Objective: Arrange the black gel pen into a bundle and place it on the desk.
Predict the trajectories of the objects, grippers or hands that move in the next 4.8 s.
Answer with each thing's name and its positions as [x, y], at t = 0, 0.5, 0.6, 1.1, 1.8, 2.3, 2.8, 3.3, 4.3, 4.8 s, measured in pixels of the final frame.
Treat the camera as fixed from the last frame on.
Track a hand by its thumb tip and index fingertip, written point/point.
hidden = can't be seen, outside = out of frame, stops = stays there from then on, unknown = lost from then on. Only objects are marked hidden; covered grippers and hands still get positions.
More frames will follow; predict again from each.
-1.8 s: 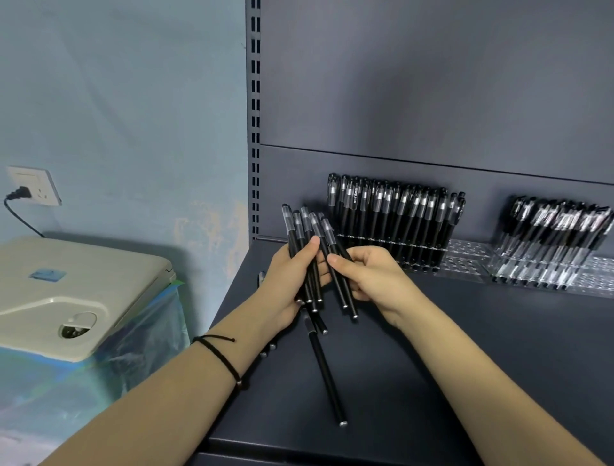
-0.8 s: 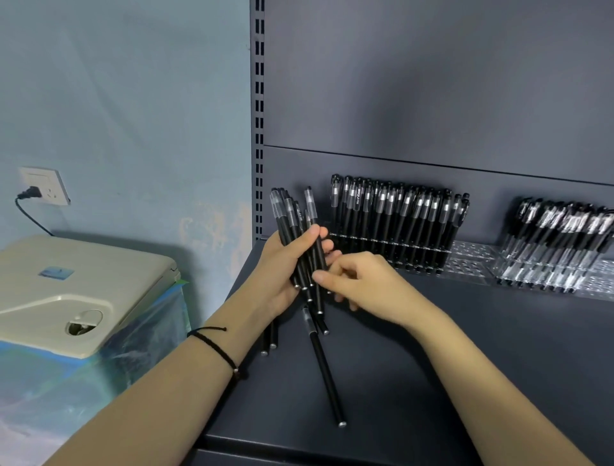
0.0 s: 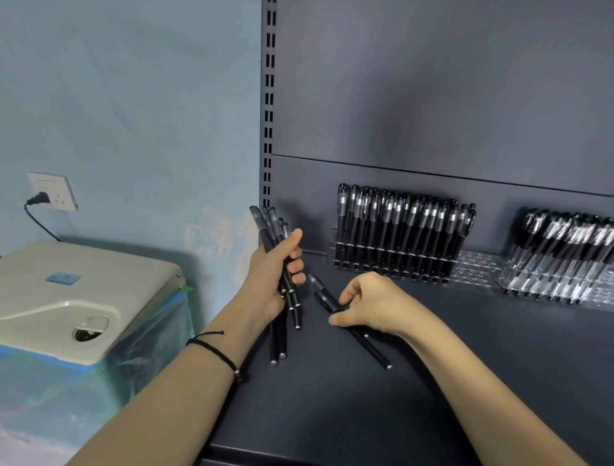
bundle of black gel pens: [279, 261] [287, 262] [293, 265] [312, 264] [248, 239] [246, 244] [286, 249] [293, 257] [317, 265] [332, 274]
pair of black gel pens: [345, 317] [359, 282] [355, 268] [334, 276] hidden hidden hidden hidden hidden hidden
pair of black gel pens: [278, 334] [278, 334] [278, 334] [278, 334] [278, 334] [336, 318] [371, 318] [352, 260] [353, 268] hidden
left hand: [304, 233]/[295, 241] [311, 236]/[306, 246] [316, 238]/[317, 247] [333, 241]/[345, 246] [265, 205]/[256, 217] [265, 214]/[252, 222] [316, 238]/[310, 231] [316, 245]/[318, 235] [337, 258]/[339, 246] [361, 283]/[356, 276]
right hand: [322, 319]/[339, 305] [343, 273]/[357, 286] [345, 257]/[351, 274] [325, 269]/[332, 288] [274, 303]/[314, 300] [321, 315]/[329, 295] [357, 310]/[358, 306] [343, 256]/[342, 247] [344, 254]/[349, 239] [347, 237]/[348, 210]

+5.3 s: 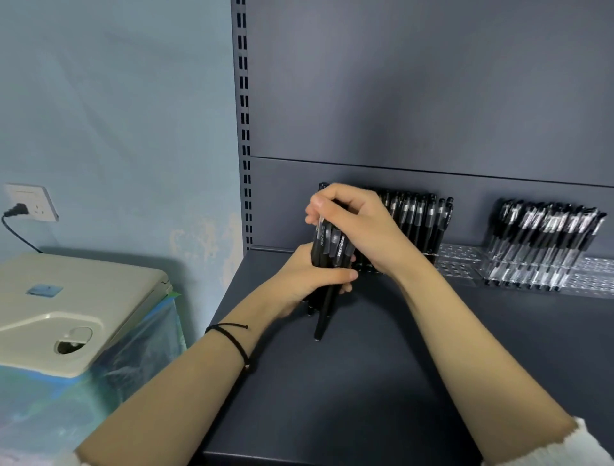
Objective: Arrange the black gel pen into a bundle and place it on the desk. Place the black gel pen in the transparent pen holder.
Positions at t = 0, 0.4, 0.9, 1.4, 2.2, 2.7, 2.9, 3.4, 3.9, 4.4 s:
bundle of black gel pens: [329, 259] [332, 259] [326, 267] [331, 259] [454, 252] [421, 257] [415, 256] [417, 258] [416, 256] [420, 259]
black gel pen: hidden hidden hidden [353, 252] [477, 245] [480, 199] [463, 209] [448, 234] hidden hidden
black gel pen: hidden hidden hidden hidden hidden hidden hidden hidden [442, 251] [489, 203]
left hand: [352, 279]/[349, 266] [359, 269]/[360, 262] [355, 298]/[354, 279] [352, 272]/[358, 257] [483, 269]/[483, 251] [442, 261]/[440, 254] [438, 260]/[435, 252] [443, 261]/[438, 257] [444, 256]/[445, 248] [447, 261]/[441, 260]
right hand: [313, 203]/[310, 216] [301, 201]/[301, 201] [303, 213]/[297, 226] [368, 236]/[367, 232] [475, 238]/[470, 233] [476, 197]/[487, 195] [462, 204]/[469, 206] [457, 211]/[462, 224] [447, 236]/[441, 236] [497, 187]/[497, 185]

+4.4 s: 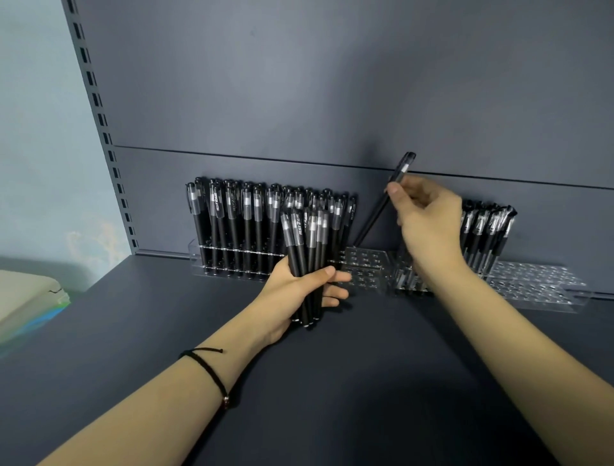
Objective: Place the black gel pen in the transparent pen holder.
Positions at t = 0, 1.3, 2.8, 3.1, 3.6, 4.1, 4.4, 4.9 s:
bundle of black gel pens: [307, 266] [293, 262] [302, 266] [303, 266] [300, 265] [301, 267] [299, 267] [305, 266]
black gel pen: hidden hidden [377, 208] [364, 224] [354, 235] hidden hidden hidden
black gel pen: hidden hidden hidden hidden hidden [346, 222] [372, 209] [356, 241]
left hand: [333, 269]/[334, 267] [319, 251]/[327, 258] [325, 254]/[325, 264] [326, 254]/[324, 264] [321, 250]/[329, 256] [327, 258]/[336, 253] [325, 256]/[334, 253] [332, 259]/[338, 259]
right hand: [390, 182]/[392, 179] [380, 189]/[380, 191] [387, 191]/[385, 192] [369, 206]/[371, 204] [369, 205]/[368, 195] [359, 193]/[363, 195] [392, 174]/[397, 176] [358, 215]/[363, 221]

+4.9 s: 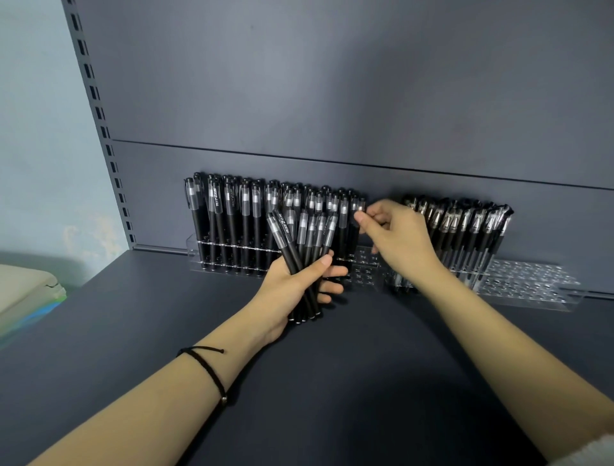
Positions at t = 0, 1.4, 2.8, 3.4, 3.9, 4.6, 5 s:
black gel pen: hidden hidden [384, 207] [368, 231] hidden hidden hidden
black gel pen: hidden hidden hidden hidden [346, 234] [371, 231] hidden
left hand: [330, 256]/[336, 256] [319, 249]/[319, 256] [326, 252]/[338, 253] [333, 254]/[332, 267] [325, 251]/[336, 257] [330, 258]/[325, 265] [323, 247]/[339, 256]
right hand: [356, 212]/[361, 218] [354, 212]/[364, 226] [396, 180]/[404, 161] [375, 186]/[371, 185] [367, 191]/[368, 189] [380, 193]/[387, 187] [361, 186]/[363, 199]

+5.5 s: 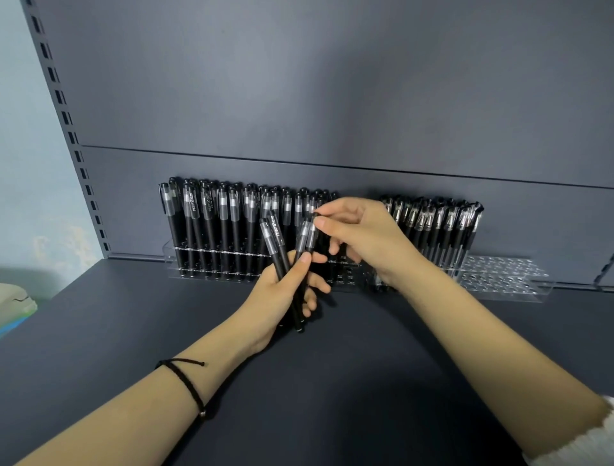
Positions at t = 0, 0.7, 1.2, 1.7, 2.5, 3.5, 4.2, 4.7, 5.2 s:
black gel pen: [304, 259] [362, 209] [351, 238] hidden hidden hidden hidden hidden hidden
black gel pen: hidden [292, 263] [295, 264] [307, 262] [371, 210] hidden hidden hidden hidden
black gel pen: hidden hidden hidden hidden [301, 264] [312, 256] [370, 211] [357, 236] hidden
black gel pen: hidden hidden hidden hidden hidden hidden [291, 277] [294, 278] [307, 260]
left hand: [309, 253]/[327, 258] [303, 252]/[316, 264] [303, 250]/[308, 266] [310, 251]/[330, 256] [305, 251]/[315, 267] [310, 251]/[325, 262] [297, 250]/[313, 264] [296, 260]/[310, 272] [310, 250]/[323, 261]
right hand: [318, 220]/[316, 213] [371, 174]/[376, 165] [346, 201]/[360, 199] [310, 223]/[309, 225] [386, 172]/[379, 166] [326, 205]/[329, 219] [379, 173]/[388, 170] [356, 197]/[365, 195] [319, 221]/[324, 236]

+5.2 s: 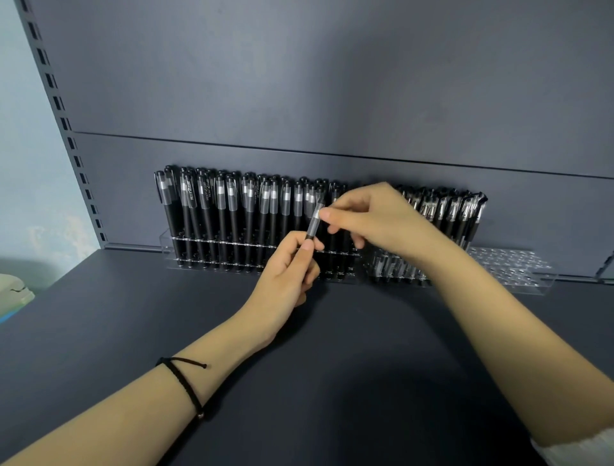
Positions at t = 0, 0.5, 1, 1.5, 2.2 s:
black gel pen: [307, 250] [369, 200] [370, 208] [356, 234] [355, 234]
left hand: [310, 240]/[323, 251] [340, 304]/[334, 280] [339, 310]/[334, 286] stops
right hand: [319, 209]/[324, 226] [382, 154]/[390, 155] [382, 161]/[389, 164] [355, 198]/[362, 192] [423, 288]/[447, 296]

